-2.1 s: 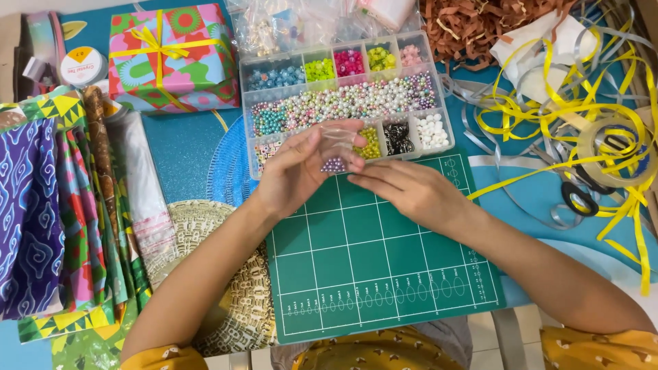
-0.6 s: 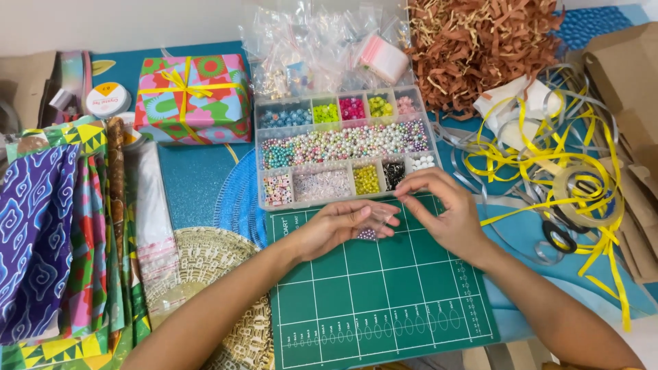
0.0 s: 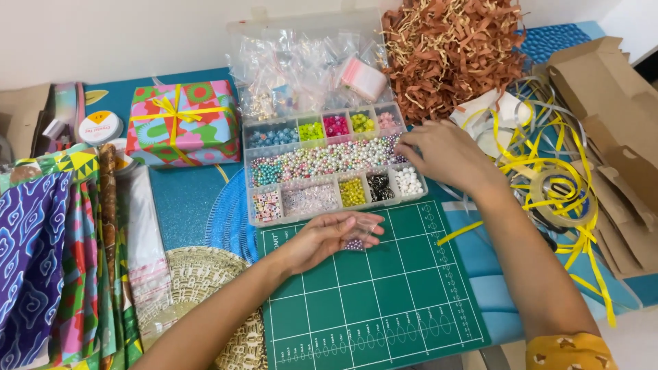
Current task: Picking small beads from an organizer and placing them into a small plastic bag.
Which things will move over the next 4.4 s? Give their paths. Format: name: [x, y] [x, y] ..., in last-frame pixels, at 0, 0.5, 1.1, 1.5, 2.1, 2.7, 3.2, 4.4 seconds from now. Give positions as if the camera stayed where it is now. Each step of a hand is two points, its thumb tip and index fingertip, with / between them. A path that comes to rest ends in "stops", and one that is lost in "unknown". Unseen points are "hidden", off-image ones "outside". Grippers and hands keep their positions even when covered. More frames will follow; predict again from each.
right hand: [399, 147]/[400, 150] [401, 152]/[398, 155] [399, 160]/[396, 161] [396, 158]/[394, 156] [393, 168]/[391, 162] [373, 215]/[364, 210] [373, 210]/[362, 185] [400, 152]/[401, 151]

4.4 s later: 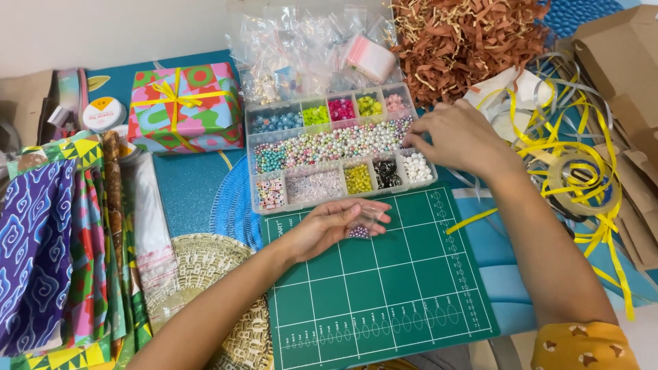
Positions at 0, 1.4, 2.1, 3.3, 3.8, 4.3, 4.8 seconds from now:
right hand: [408, 137]/[410, 137] [403, 143]/[401, 141] [382, 197]/[373, 192] [370, 204]/[358, 179] [412, 140]/[415, 130] [408, 128]/[409, 131] [405, 139]/[404, 141]

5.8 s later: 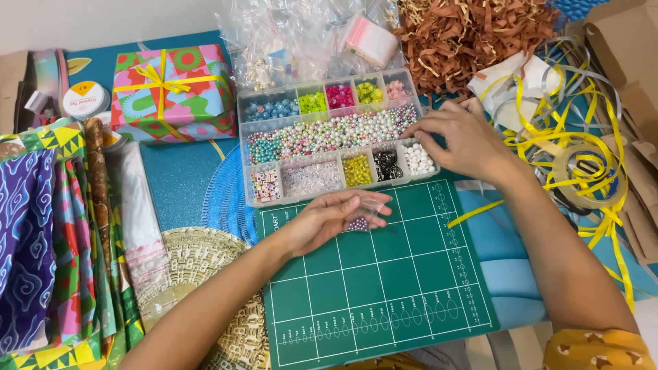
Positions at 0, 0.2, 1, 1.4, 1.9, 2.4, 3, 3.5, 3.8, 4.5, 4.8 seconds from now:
right hand: [417, 134]/[409, 138] [419, 135]/[409, 138] [429, 136]/[413, 139] [418, 136]/[408, 139] [409, 141]/[409, 136] [406, 138]/[407, 133] [410, 129]/[411, 124] [399, 149]/[396, 145] [378, 188]/[367, 178] [377, 196]/[358, 180] [400, 154]/[383, 140]

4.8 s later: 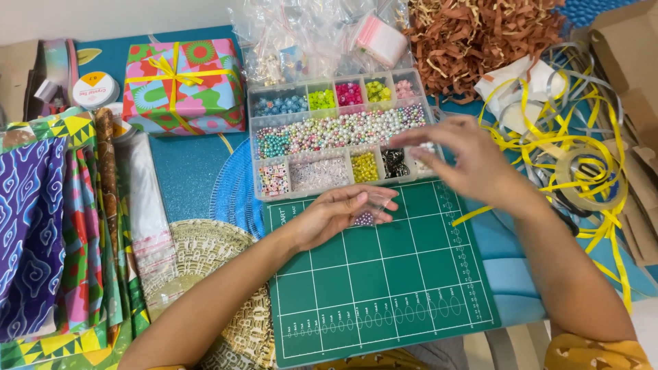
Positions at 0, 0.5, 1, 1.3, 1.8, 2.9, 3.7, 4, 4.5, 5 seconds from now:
right hand: [411, 150]/[394, 136] [417, 110]/[413, 107] [415, 121]/[412, 112] [411, 116]/[409, 112] [393, 138]/[390, 133] [387, 189]/[380, 183] [389, 187]/[382, 161] [388, 189]/[379, 162] [448, 109]/[440, 106] [420, 110]/[413, 112]

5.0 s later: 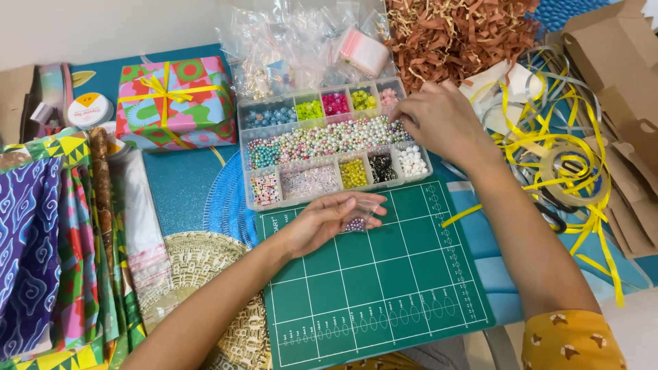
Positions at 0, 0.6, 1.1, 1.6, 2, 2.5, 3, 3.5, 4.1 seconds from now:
right hand: [403, 117]/[397, 120] [407, 114]/[396, 114] [403, 121]/[395, 123] [395, 134]/[395, 127] [387, 126]/[389, 120] [374, 194]/[365, 188] [374, 192]/[362, 188] [371, 193]/[359, 188] [369, 196]/[356, 192]

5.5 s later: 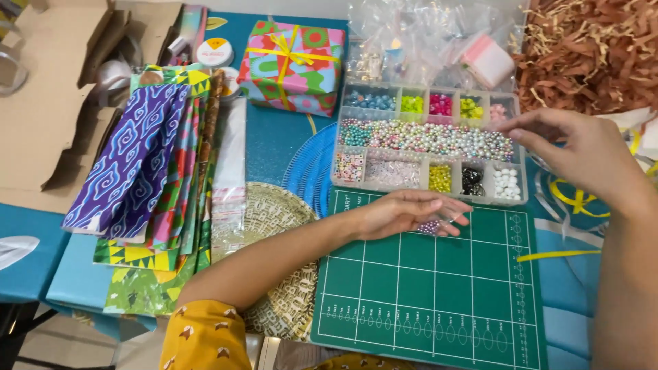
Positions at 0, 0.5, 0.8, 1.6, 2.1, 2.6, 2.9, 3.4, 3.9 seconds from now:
right hand: [512, 138]/[502, 134] [506, 145]/[499, 143] [498, 158]/[486, 159] [488, 158]/[482, 157] [492, 158]/[486, 160] [494, 159]/[491, 160] [499, 164]/[493, 162] [462, 205]/[444, 193] [457, 208]/[442, 197]

